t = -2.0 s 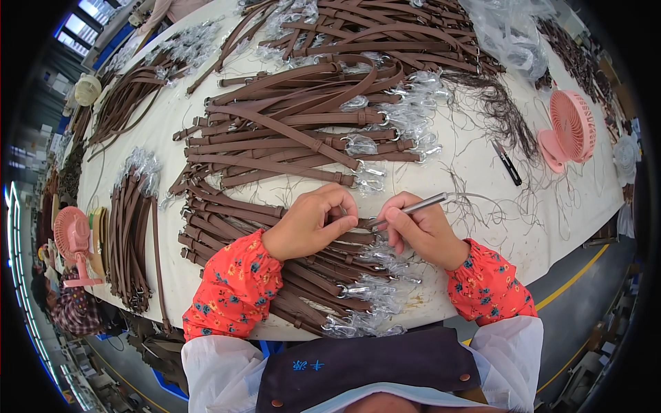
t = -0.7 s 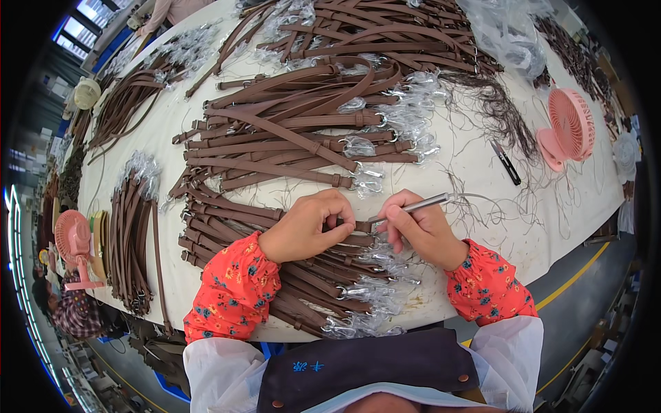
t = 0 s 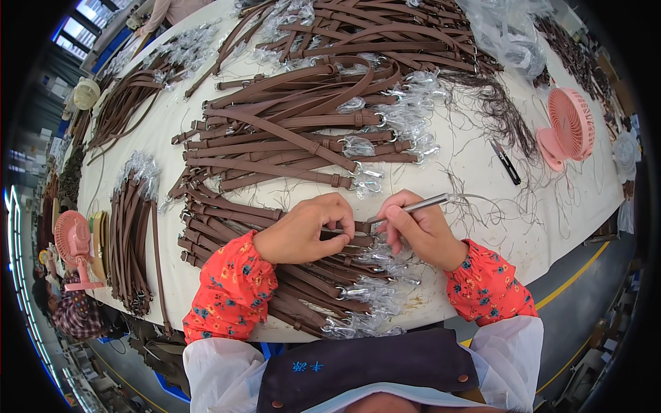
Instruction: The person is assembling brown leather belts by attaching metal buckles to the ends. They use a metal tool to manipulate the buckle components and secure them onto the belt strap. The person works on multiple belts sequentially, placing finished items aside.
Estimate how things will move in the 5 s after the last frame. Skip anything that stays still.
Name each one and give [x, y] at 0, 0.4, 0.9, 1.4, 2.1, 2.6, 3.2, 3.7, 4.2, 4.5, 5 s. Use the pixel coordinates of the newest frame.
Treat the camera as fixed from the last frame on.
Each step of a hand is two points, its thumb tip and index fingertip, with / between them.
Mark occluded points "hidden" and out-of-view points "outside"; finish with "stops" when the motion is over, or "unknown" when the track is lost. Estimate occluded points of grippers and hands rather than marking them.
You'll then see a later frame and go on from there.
brown leather strap with clasp: [271, 214] [270, 214] [269, 214] [268, 213] [270, 213] [270, 213] [270, 214] [258, 221] hidden hidden hidden
brown leather strap with clasp: [271, 167] [271, 167] [271, 167] [271, 167] [271, 167] [271, 167] [271, 167] [271, 167] [271, 211] stops
left hand: [347, 239]/[347, 230] [350, 228]/[344, 219] [350, 230]/[356, 214] [349, 226]/[347, 221] [346, 238]/[344, 230] [349, 226]/[348, 220] [348, 231]/[347, 225] [336, 215]/[344, 200] [354, 226]/[359, 208] [343, 224]/[344, 208] [339, 224]/[343, 208]
right hand: [390, 210]/[381, 218] [403, 203]/[390, 209] [405, 197]/[392, 205] [388, 216]/[379, 225] [387, 216]/[378, 224] [389, 213]/[380, 219] [387, 214]/[379, 220] [404, 204]/[392, 206] [400, 205]/[387, 201] [397, 201]/[385, 199] [388, 217]/[378, 211]

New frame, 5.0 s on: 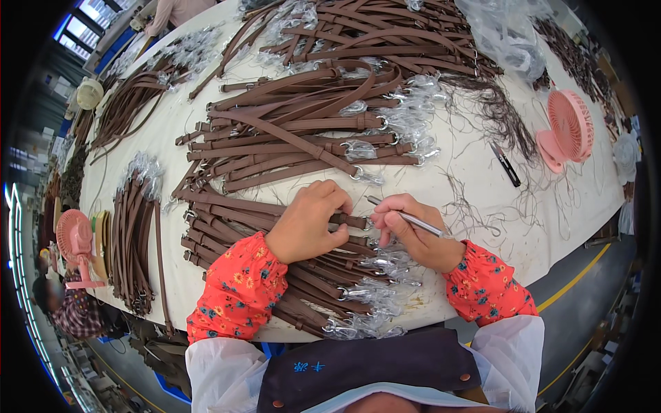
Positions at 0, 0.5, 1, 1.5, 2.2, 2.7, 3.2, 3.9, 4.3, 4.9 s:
corded metal pen-shaped tool: [405, 216] [412, 207] [410, 211] [408, 212] [413, 209] [411, 209] [408, 209] [415, 207] [419, 204] [421, 198]
left hand: [341, 226]/[345, 210] [347, 228]/[351, 214] [350, 220]/[349, 216] [351, 219]/[349, 216] [336, 196]/[338, 187] [355, 217]/[351, 213] [353, 215]/[347, 215] [346, 228]/[345, 215] [347, 228]/[343, 218] [361, 227]/[370, 216]
right hand: [389, 219]/[379, 212] [397, 208]/[386, 204] [393, 213]/[383, 221] [389, 216]/[378, 224] [396, 208]/[385, 219] [394, 209]/[384, 220] [390, 211]/[380, 219] [402, 206]/[390, 215] [407, 202]/[392, 206] [411, 191]/[395, 198]

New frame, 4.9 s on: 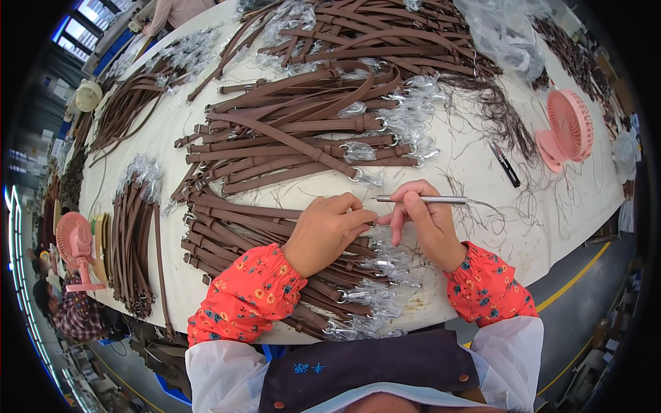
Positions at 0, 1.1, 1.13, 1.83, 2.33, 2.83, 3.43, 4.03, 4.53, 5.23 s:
corded metal pen-shaped tool: [420, 199] [409, 208] [409, 208] [411, 207] [408, 208] [406, 208] [410, 211] [421, 217] [396, 211] [396, 212]
brown leather strap with clasp: [273, 213] [271, 210] [271, 210] [272, 211] [272, 213] [272, 213] [260, 226] hidden hidden hidden
brown leather strap with clasp: [284, 137] [284, 137] [284, 137] [284, 137] [284, 137] [284, 137] [284, 137] [282, 152] [277, 194] [279, 208]
left hand: [360, 229]/[370, 218] [353, 217]/[350, 210] [353, 217]/[350, 210] [345, 204]/[344, 195] [353, 214]/[351, 210] [352, 213]/[351, 209] [333, 236]/[340, 229] [320, 184]/[338, 161] [346, 207]/[347, 186] [356, 225]/[357, 205]
right hand: [411, 193]/[394, 200] [392, 207]/[382, 217] [391, 208]/[381, 218] [397, 205]/[384, 214] [393, 208]/[382, 216] [390, 209]/[381, 217] [395, 211]/[384, 218] [405, 218]/[388, 215] [384, 217]/[379, 206] [384, 216]/[379, 206]

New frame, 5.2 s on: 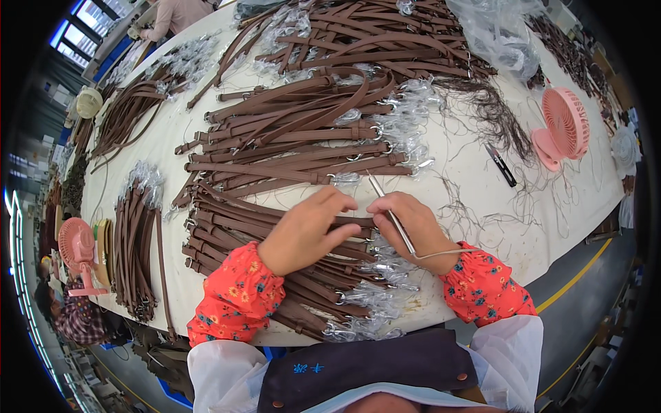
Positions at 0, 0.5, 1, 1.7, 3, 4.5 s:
corded metal pen-shaped tool: [393, 215] [416, 196] [409, 204] [409, 205] hidden [420, 193]
left hand: [353, 229]/[353, 208] [353, 224]/[352, 219] [355, 218]/[351, 212] [355, 216]/[351, 212] [352, 225]/[348, 222] [363, 225]/[364, 221]
right hand: [380, 218]/[375, 209] [403, 194]/[387, 197] [392, 202]/[381, 216] [391, 203]/[381, 216] unknown

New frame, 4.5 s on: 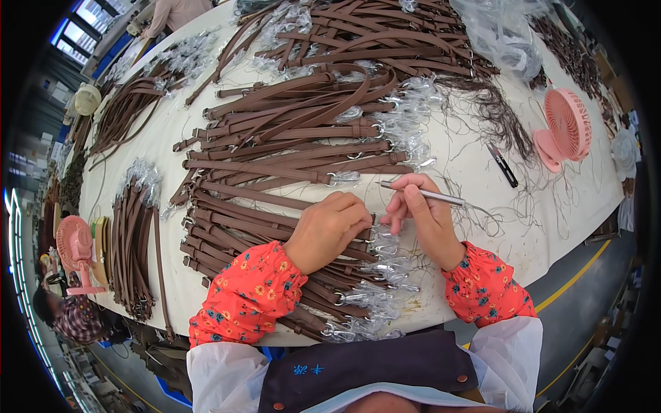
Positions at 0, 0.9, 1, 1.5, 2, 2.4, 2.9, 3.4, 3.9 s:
corded metal pen-shaped tool: [421, 193] [414, 202] [412, 203] [409, 204] [409, 205] [409, 205] [409, 205] [413, 204] [418, 198]
left hand: [363, 225]/[365, 220] [355, 215]/[357, 210] [355, 216]/[356, 210] [357, 218]/[355, 213] [355, 219]/[356, 213] [355, 219]/[356, 213] [355, 219]/[357, 213] [355, 211]/[355, 204] [360, 218]/[357, 214]
right hand: [411, 188]/[394, 188] [401, 198]/[387, 213] [398, 200]/[386, 217] [395, 201]/[391, 235] [393, 203]/[384, 229] [393, 202]/[385, 229] [393, 202]/[384, 229] [400, 198]/[384, 217] [408, 192]/[391, 210]

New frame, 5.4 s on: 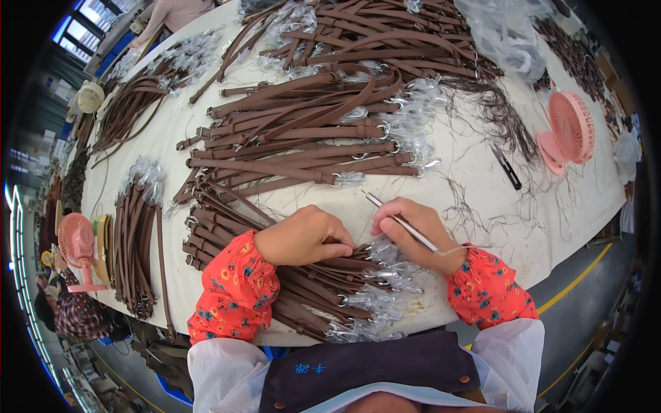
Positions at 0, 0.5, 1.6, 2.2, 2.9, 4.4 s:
corded metal pen-shaped tool: [401, 222] [407, 221] [424, 198] [415, 205] [413, 206] [427, 196]
brown leather strap with clasp: [262, 168] [266, 183] [279, 200] [280, 205] stops
left hand: [345, 249]/[348, 242] [334, 204]/[335, 190] [367, 224]/[367, 210] [357, 209]/[356, 207] [358, 212]/[356, 210] [360, 215]/[359, 212]
right hand: [386, 223]/[377, 219] [386, 226]/[381, 217] [412, 193]/[400, 174] [399, 202]/[388, 215] [396, 204]/[384, 216] [417, 189]/[398, 200]

